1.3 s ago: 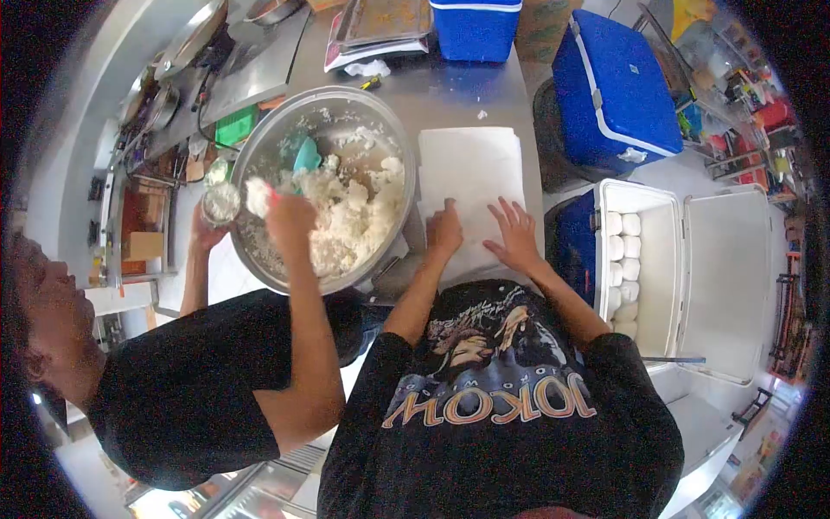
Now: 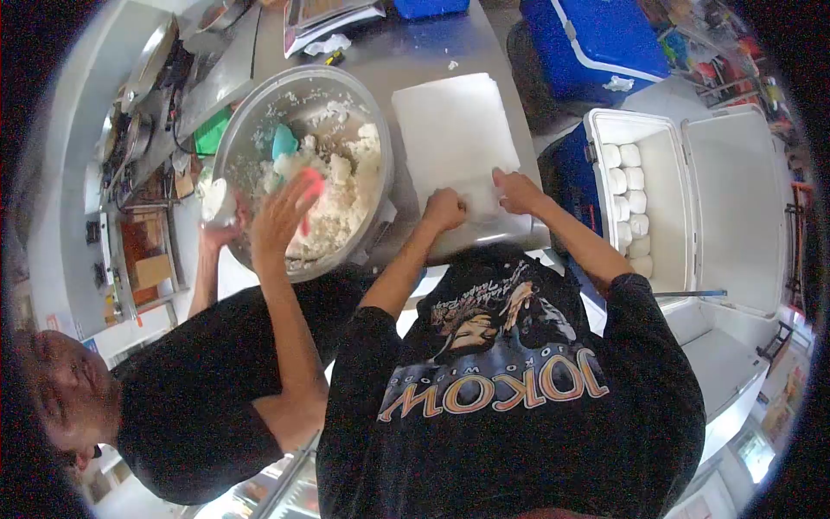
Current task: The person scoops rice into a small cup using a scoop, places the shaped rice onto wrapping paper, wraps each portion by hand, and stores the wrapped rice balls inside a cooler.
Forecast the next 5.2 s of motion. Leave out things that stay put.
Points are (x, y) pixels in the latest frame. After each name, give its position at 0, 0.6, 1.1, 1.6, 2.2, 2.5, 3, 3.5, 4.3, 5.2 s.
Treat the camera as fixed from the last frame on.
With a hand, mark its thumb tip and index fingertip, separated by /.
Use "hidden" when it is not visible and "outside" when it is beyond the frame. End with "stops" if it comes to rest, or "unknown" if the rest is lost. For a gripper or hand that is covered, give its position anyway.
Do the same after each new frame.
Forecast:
rice ball in white wrapping paper: (480, 199) (480, 193) (581, 250) (627, 227) (655, 223) (617, 255) hidden hidden hidden hidden
rice ball in white wrapping paper: hidden hidden hidden hidden (475, 160) (475, 160) (475, 160) (481, 166) (475, 171) (469, 176)
left hand: (461, 213)/(457, 211) (478, 178)/(471, 164) (504, 187)/(505, 167) (591, 215)/(586, 207) (661, 196)/(647, 191) (598, 212)/(594, 201) (467, 209)/(461, 204) (476, 198)/(471, 196) (458, 221)/(463, 214) (460, 187)/(447, 173)
right hand: (502, 202)/(499, 191) (499, 189)/(503, 187) (624, 233)/(611, 240) (665, 227)/(658, 223) (656, 221)/(655, 215) (626, 248)/(615, 261) (599, 208)/(607, 199) (511, 206)/(515, 203) (516, 204)/(516, 190) (483, 197)/(474, 171)

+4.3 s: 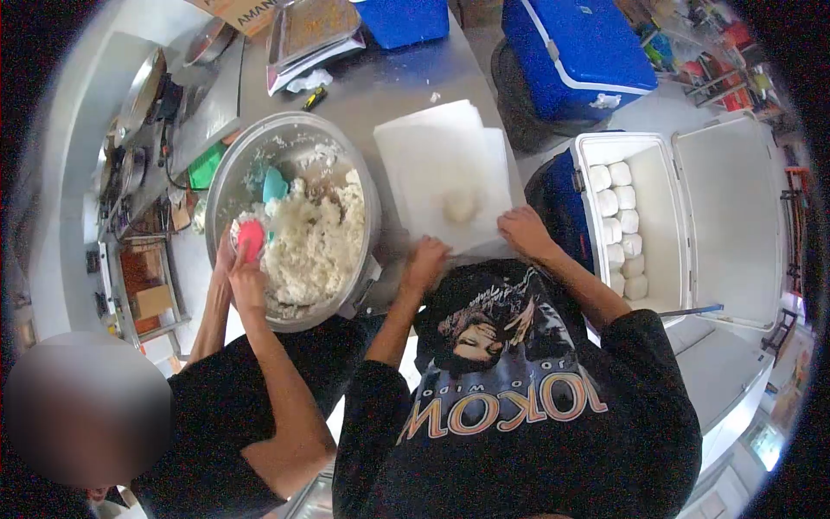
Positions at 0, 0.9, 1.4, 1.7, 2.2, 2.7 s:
rice ball in white wrapping paper: (459, 206) (453, 212) (462, 217) (466, 220) (476, 238) (466, 228)
left hand: (444, 258)/(449, 250) (444, 224)/(431, 210) (446, 213)/(440, 205) (456, 223)/(451, 218) (460, 266)/(464, 259) (453, 241)/(451, 232)
right hand: (502, 237)/(501, 223) (467, 233)/(457, 208) (473, 226)/(467, 183) (474, 222)/(467, 197) (500, 235)/(498, 230) (488, 225)/(486, 220)

